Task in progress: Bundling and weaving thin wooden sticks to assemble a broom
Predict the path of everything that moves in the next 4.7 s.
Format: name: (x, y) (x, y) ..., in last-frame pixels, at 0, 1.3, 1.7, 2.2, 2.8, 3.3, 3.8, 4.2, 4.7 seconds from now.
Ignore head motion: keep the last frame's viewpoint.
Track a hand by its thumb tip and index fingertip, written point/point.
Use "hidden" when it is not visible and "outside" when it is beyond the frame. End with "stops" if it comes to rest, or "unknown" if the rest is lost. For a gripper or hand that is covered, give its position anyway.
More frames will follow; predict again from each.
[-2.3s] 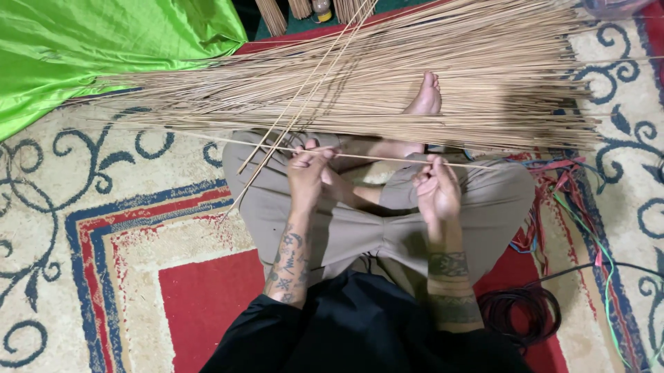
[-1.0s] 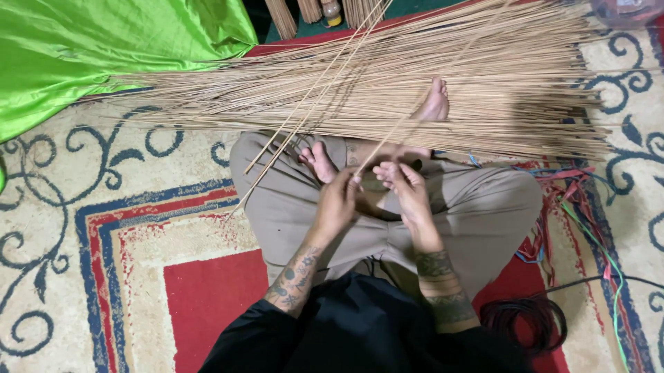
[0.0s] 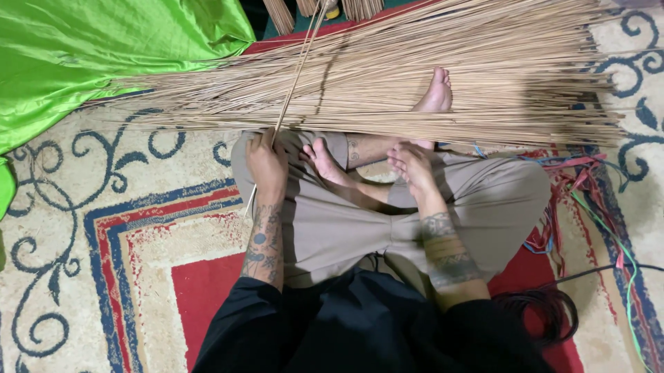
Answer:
thin wooden stick: hidden (445, 151) (466, 183) (460, 178) (414, 164) (372, 158) (255, 145) (248, 139) (503, 101)
left hand: (278, 144)/(273, 130) (349, 139)/(354, 141) (391, 150)/(395, 152) (399, 157)/(408, 153) (325, 143)/(327, 140) (315, 144)/(317, 144) (312, 147)/(313, 151) (315, 147)/(304, 130) (388, 194)/(389, 190)
right hand: (398, 147)/(395, 146) (413, 145)/(410, 145) (422, 164)/(411, 161) (473, 170)/(452, 166) (460, 162)/(445, 162) (455, 160)/(440, 158) (437, 167)/(475, 165) (409, 173)/(399, 170) (402, 173)/(396, 166)

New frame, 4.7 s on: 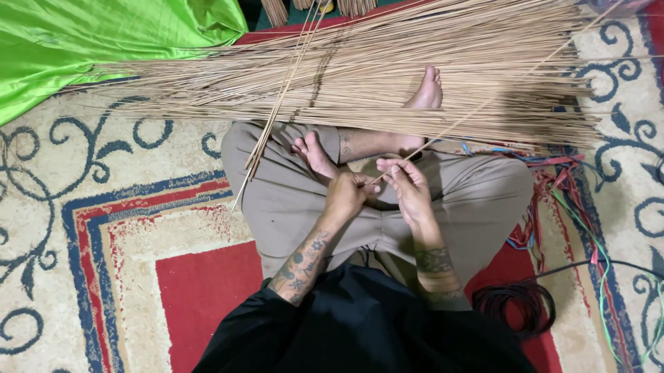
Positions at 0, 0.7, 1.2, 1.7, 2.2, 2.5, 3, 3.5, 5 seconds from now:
thin wooden stick: (493, 97) (309, 76) hidden hidden hidden hidden hidden hidden hidden
thin wooden stick: hidden hidden hidden (436, 143) (473, 162) (475, 179) (388, 148) (351, 149) (473, 119)
left hand: (380, 187)/(381, 183) (268, 151)/(269, 142) (244, 150)/(244, 143) (253, 145)/(242, 140) (334, 138)/(337, 144) (352, 132)/(360, 132) (277, 127)/(286, 123) (305, 140)/(307, 147) (374, 173)/(380, 170)
right hand: (394, 167)/(388, 160) (382, 162)/(380, 155) (390, 125)/(381, 135) (394, 133)/(390, 136) (524, 165)/(518, 156) (586, 206)/(582, 200) (498, 158)/(493, 151) (474, 156)/(464, 152) (390, 166)/(381, 160)

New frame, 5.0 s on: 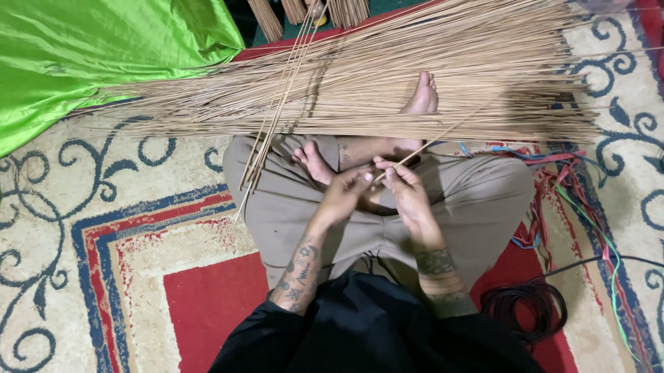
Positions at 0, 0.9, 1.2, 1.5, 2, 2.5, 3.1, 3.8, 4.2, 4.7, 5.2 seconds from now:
small bunch of thin wooden sticks: (279, 98) (279, 98) (279, 98) (277, 95) (317, 93) (431, 101) (386, 104) (280, 90) (285, 91) stops
thin wooden stick: (467, 117) (432, 160) (420, 126) (288, 78) hidden hidden hidden hidden hidden hidden hidden
left hand: (371, 175)/(377, 172) (339, 203)/(341, 200) (352, 184)/(357, 173) (273, 128)/(265, 113) (305, 146)/(306, 142) (348, 209)/(349, 185) (287, 180)/(305, 171) (268, 170)/(267, 168) (261, 166)/(254, 156) (267, 168)/(255, 158) (267, 164)/(257, 160)
right hand: (388, 168)/(379, 162) (453, 155)/(466, 147) (423, 152)/(431, 142) (405, 167)/(408, 155) (393, 162)/(394, 153) (440, 81)/(425, 87) (375, 105)/(360, 113) (327, 149)/(329, 151) (360, 147)/(359, 148) (379, 126)/(373, 135) (390, 135)/(388, 143)

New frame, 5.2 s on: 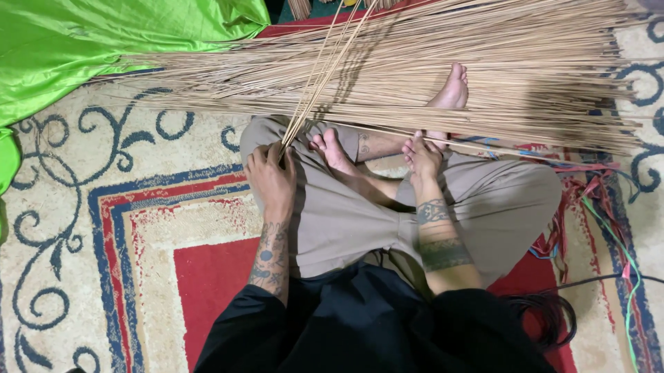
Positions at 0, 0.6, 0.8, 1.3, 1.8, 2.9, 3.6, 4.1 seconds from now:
thin wooden stick: (456, 144) (463, 154) (448, 147) (406, 127) (358, 145) (272, 145) (269, 140) (481, 65)
left hand: (289, 151)/(279, 146) (355, 171)/(342, 154) (374, 177)/(368, 156) (338, 128)/(343, 101) (262, 137)/(264, 124) (306, 137)/(309, 148) (275, 136)/(270, 128) (295, 134)/(296, 128)
right hand: (415, 130)/(412, 138) (591, 190)/(583, 184) (661, 282)/(656, 275) (481, 137)/(481, 135) (466, 135)/(467, 134) (419, 145)/(420, 138) (397, 164)/(389, 161) (438, 149)/(433, 146)

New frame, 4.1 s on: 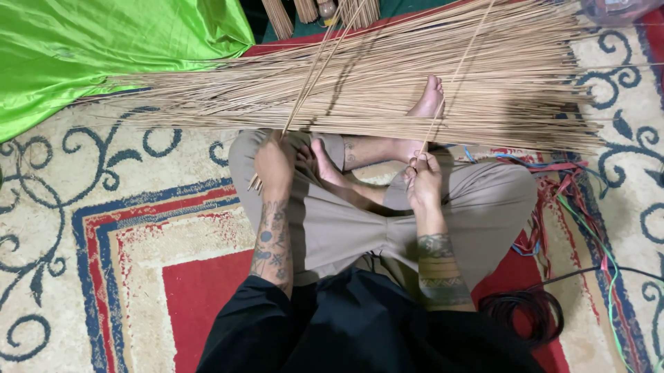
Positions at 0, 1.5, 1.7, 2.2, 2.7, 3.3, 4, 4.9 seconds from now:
thin wooden stick: hidden hidden hidden hidden hidden hidden (410, 118) (411, 146)
left hand: (284, 143)/(284, 137) (294, 137)/(293, 129) (295, 126)/(290, 119) (327, 135)/(316, 119) (356, 135)/(363, 131) (360, 136)/(360, 125) (358, 130)/(357, 113) (387, 153)/(379, 122)
right hand: (422, 152)/(417, 150) (346, 181)/(344, 175) (349, 180)/(348, 174) (371, 162)/(372, 157) (371, 163)/(371, 160) (431, 124)/(436, 116) (452, 128)/(455, 119) (408, 138)/(397, 138)

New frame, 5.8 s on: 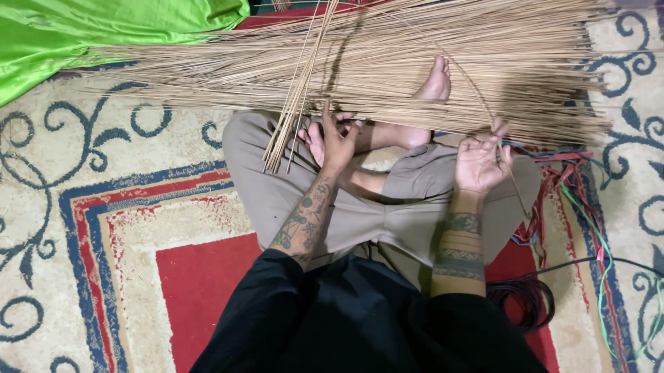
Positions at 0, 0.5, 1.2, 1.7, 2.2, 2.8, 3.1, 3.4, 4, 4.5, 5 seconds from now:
thin wooden stick: (464, 75) (497, 106) (496, 94) (510, 94) (458, 154) (385, 154) (363, 149) (313, 143) (308, 145) (301, 154) (303, 145)
left hand: (358, 123)/(326, 99) (362, 127)/(353, 108) (387, 170)/(391, 165) (380, 159)/(384, 158) (366, 143)/(370, 135) (338, 139)/(342, 130) (309, 140)/(309, 143) (358, 150)/(361, 140) (359, 151)/(365, 139) (365, 156)/(367, 144) (315, 140)/(322, 134)
right hand: (508, 146)/(509, 125) (459, 148)/(465, 126) (409, 148)/(406, 141) (413, 139)/(411, 134) (414, 146)/(415, 145) (401, 153)/(390, 149) (435, 152)/(427, 147) (395, 156)/(389, 151) (397, 157)/(390, 153) (405, 156)/(397, 156) (432, 153)/(425, 153)

